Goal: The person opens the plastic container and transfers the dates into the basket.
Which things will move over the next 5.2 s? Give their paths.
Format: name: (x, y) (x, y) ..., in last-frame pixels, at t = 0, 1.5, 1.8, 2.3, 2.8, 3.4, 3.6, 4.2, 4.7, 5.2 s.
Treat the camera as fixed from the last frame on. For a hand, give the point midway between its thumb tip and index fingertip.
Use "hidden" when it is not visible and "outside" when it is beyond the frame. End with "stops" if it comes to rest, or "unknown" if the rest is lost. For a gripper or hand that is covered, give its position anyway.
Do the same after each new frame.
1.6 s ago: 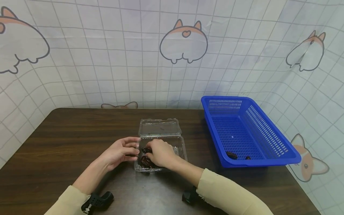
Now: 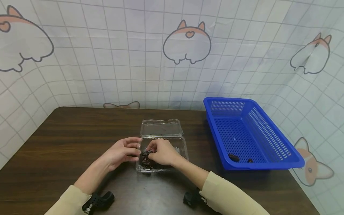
dark brown date: (146, 153) (172, 141) (177, 140) (190, 134) (206, 131) (222, 136) (227, 137) hidden hidden hidden
right hand: (149, 152) (173, 140) (179, 138) (191, 134) (206, 131) (222, 135) (227, 136) (231, 136) (223, 135) (210, 133)

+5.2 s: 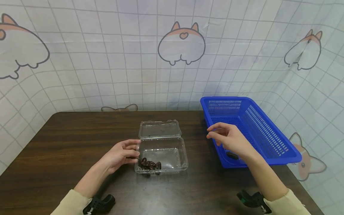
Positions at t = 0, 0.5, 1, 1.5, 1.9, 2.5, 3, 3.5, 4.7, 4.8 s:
right hand: (207, 132) (190, 136) (175, 143) (164, 149) (159, 153) (157, 159) (158, 161) (158, 164) (157, 162) (157, 161)

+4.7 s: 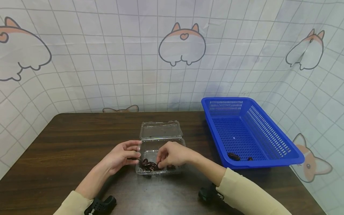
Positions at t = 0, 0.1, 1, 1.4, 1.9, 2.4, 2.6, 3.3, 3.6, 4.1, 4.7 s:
dark brown date: (160, 166) (160, 165) (164, 153) (168, 150) (178, 146) (187, 142) (191, 139) (208, 131) (214, 130) (220, 131) (228, 134)
right hand: (159, 163) (158, 162) (165, 148) (170, 144) (179, 141) (188, 137) (192, 135) (209, 128) (214, 127) (221, 127) (228, 130)

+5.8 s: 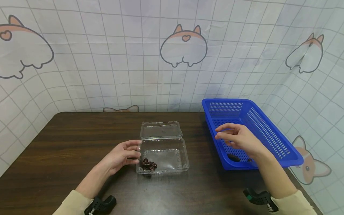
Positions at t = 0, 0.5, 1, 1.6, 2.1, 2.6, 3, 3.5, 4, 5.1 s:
right hand: (215, 132) (203, 131) (190, 137) (174, 148) (162, 154) (157, 157) (154, 160) (152, 163) (154, 163) (156, 160)

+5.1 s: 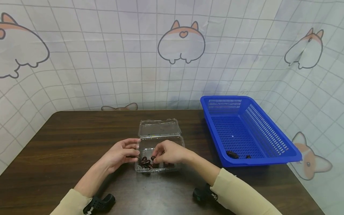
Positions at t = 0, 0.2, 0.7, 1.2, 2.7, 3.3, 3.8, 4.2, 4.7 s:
dark brown date: (153, 158) (154, 156) (157, 152) (162, 148) (187, 133) (202, 126) (215, 127) (223, 129) (229, 132)
right hand: (154, 158) (154, 156) (157, 151) (161, 147) (185, 132) (200, 125) (212, 125) (221, 127) (226, 131)

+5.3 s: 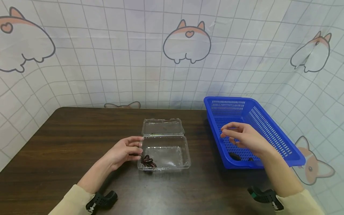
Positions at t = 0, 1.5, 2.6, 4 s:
dark brown date: (149, 161) (149, 161) (149, 159) (151, 151)
right hand: (220, 130) (162, 151) (150, 158) (152, 148)

